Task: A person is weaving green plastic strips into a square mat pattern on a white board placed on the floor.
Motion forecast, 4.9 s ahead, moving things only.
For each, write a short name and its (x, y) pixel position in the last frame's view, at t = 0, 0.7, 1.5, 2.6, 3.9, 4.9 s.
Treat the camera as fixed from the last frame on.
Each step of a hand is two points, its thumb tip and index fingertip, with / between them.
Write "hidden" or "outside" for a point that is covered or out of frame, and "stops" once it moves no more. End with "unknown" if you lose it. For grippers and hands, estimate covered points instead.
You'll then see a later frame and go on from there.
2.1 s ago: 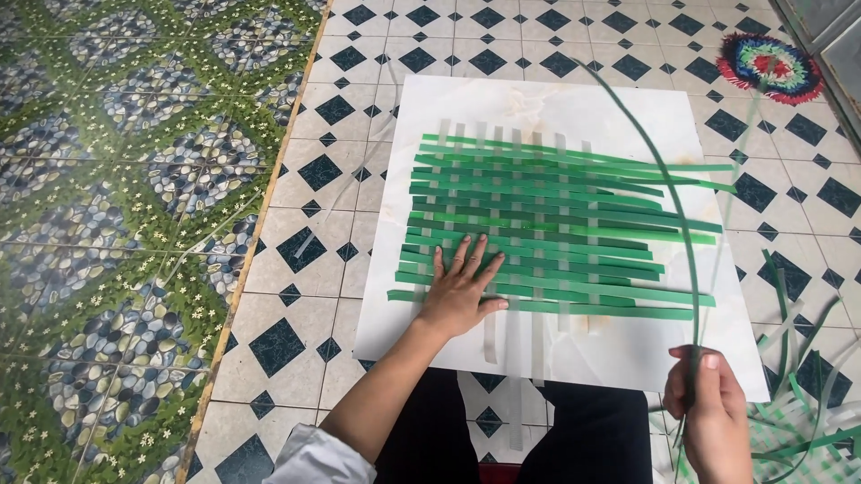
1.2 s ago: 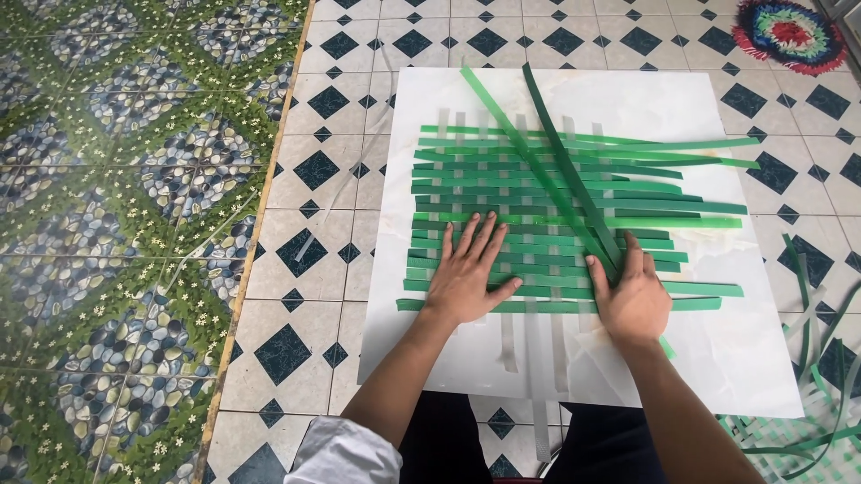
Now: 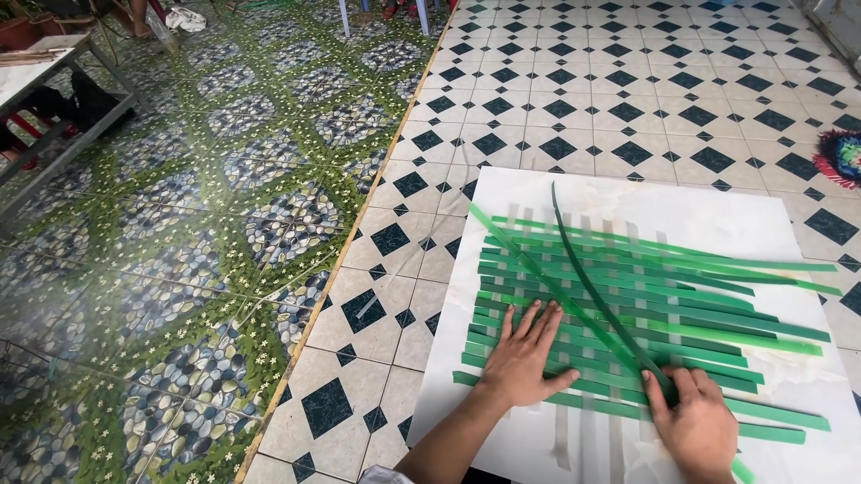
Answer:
dark green plastic strip: (596, 301) (596, 306) (594, 314) (613, 302) (629, 305) (630, 307)
light green plastic strip: (599, 333) (600, 340) (605, 330) (634, 336) (634, 330) (591, 359)
left hand: (579, 373)/(560, 308) (578, 373)/(559, 311) (579, 374)/(561, 311) (578, 375)/(560, 314) (576, 378)/(561, 323) (578, 380)/(576, 322)
right hand: (648, 377)/(665, 375) (629, 385)/(666, 395) (641, 383)/(666, 393) (673, 374)/(684, 375) (654, 350)/(659, 347) (670, 361)/(680, 347)

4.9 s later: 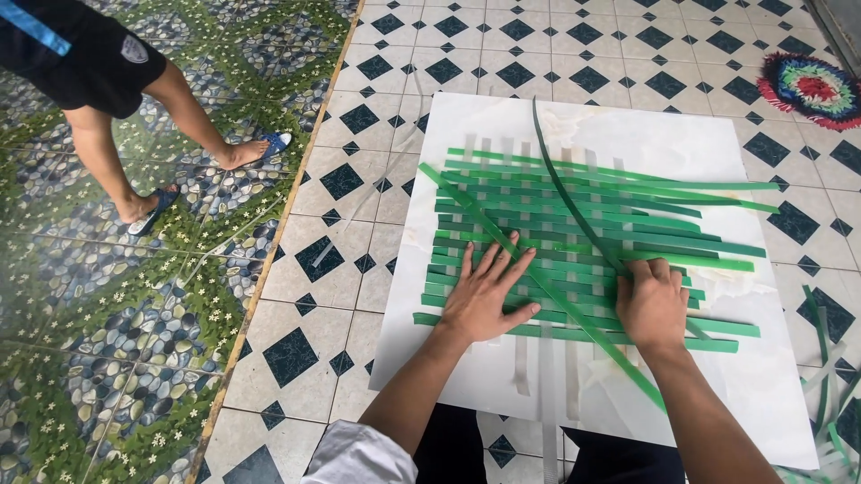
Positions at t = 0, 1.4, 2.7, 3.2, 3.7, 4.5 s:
dark green plastic strip: (588, 233) (558, 241) stops
light green plastic strip: (549, 286) (524, 261) (554, 369) (548, 377) (575, 328) (571, 338)
left hand: (537, 307)/(535, 251) (538, 312)/(537, 249) (419, 314)/(427, 309) (459, 335)/(457, 336) (475, 335)/(477, 279) (477, 329)/(474, 283)
right hand: (621, 282)/(631, 268) (602, 279)/(610, 259) (683, 407)/(716, 436) unknown

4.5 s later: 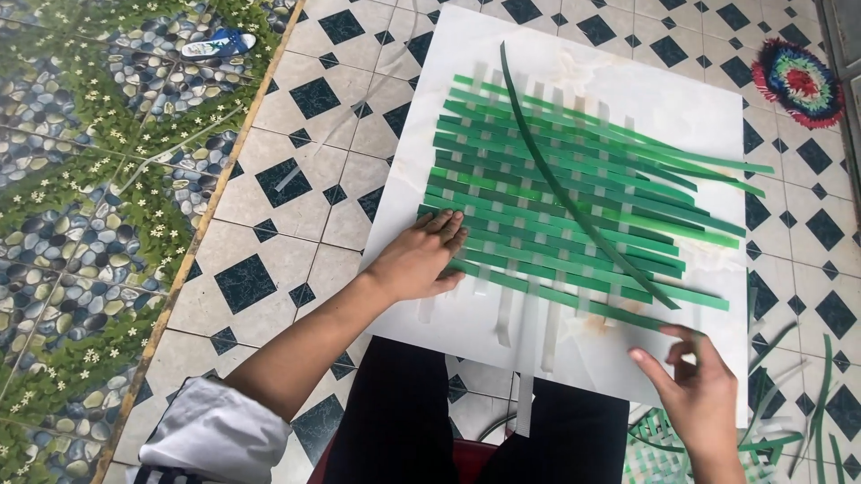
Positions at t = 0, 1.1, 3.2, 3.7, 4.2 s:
light green plastic strip: (558, 297) (594, 290) (583, 263) stops
left hand: (462, 279)/(464, 231) (469, 268)/(475, 233) (471, 277)/(477, 242) stops
right hand: (642, 356)/(665, 335) (566, 264)/(571, 258) unknown

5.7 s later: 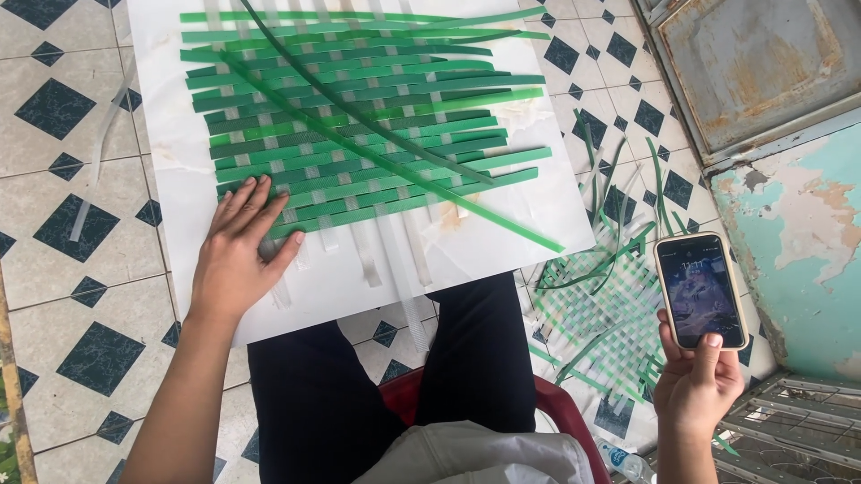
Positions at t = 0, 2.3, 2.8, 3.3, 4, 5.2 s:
light green plastic strip: (377, 163) (377, 163) (377, 163) (377, 163) (384, 175) (524, 276)
left hand: (300, 234)/(284, 195) (302, 236)/(287, 199) (302, 235)/(287, 196) (302, 236)/(287, 198) (298, 234)/(282, 195) (440, 297)/(433, 277)

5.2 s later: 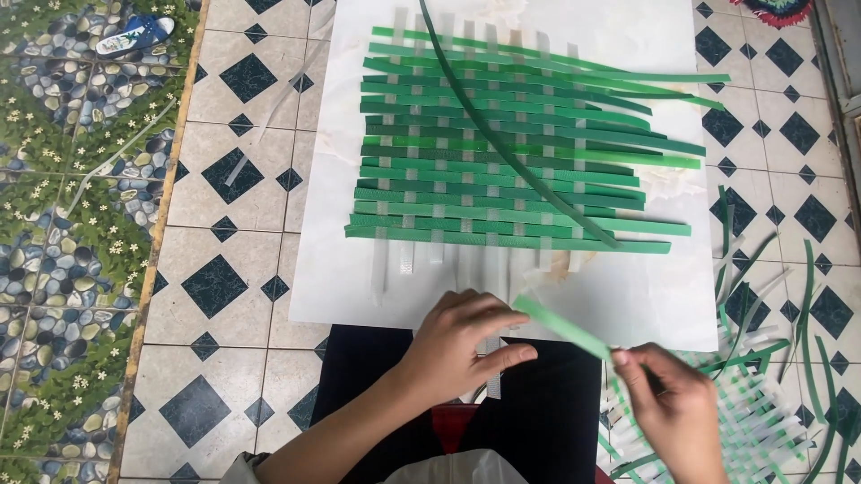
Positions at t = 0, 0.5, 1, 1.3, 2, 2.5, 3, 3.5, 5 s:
light green plastic strip: (646, 371) (718, 318) (683, 303) (678, 299) (675, 285) (696, 276) (689, 265) (683, 275) (684, 256)
left hand: (532, 352)/(529, 328) (535, 292)/(538, 257) (534, 290)/(535, 256) (534, 287)/(535, 257) (540, 265)/(535, 265) (498, 269)/(538, 246) (503, 269)/(535, 248) (516, 269)/(535, 249) (519, 293)/(542, 247)
right hand: (618, 359)/(615, 370) (640, 292)/(637, 291) (640, 276)/(630, 292) (629, 279)/(623, 288) (599, 259)/(604, 274) (590, 257)/(605, 260) (592, 254)/(604, 253) (590, 261)/(605, 258) (582, 273)/(578, 267)

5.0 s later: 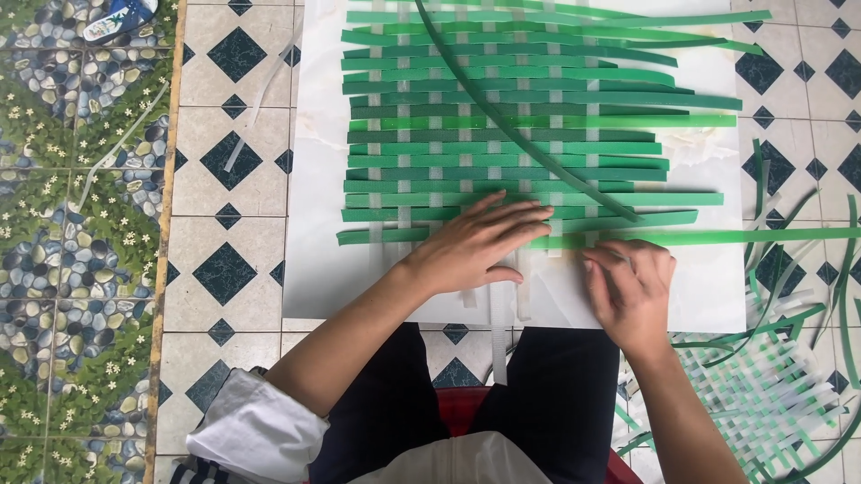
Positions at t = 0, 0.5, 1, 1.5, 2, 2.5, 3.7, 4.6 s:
light green plastic strip: (706, 237) (694, 241) (688, 238) (681, 239) (685, 234) (696, 238) (680, 235) (671, 237)
left hand: (521, 279)/(544, 230) (499, 277)/(498, 244) (494, 269)/(496, 242) (468, 229)/(488, 223) (469, 230)/(486, 233) (492, 255)/(489, 241) (496, 263)/(489, 239) (497, 266)/(489, 240)
right hand: (591, 256)/(586, 249) (545, 254)/(545, 245) (548, 247)/(548, 239) (546, 246)/(548, 240) (538, 253)/(547, 244) (537, 254)/(546, 247) (553, 247)/(550, 239) (554, 243)/(558, 244)

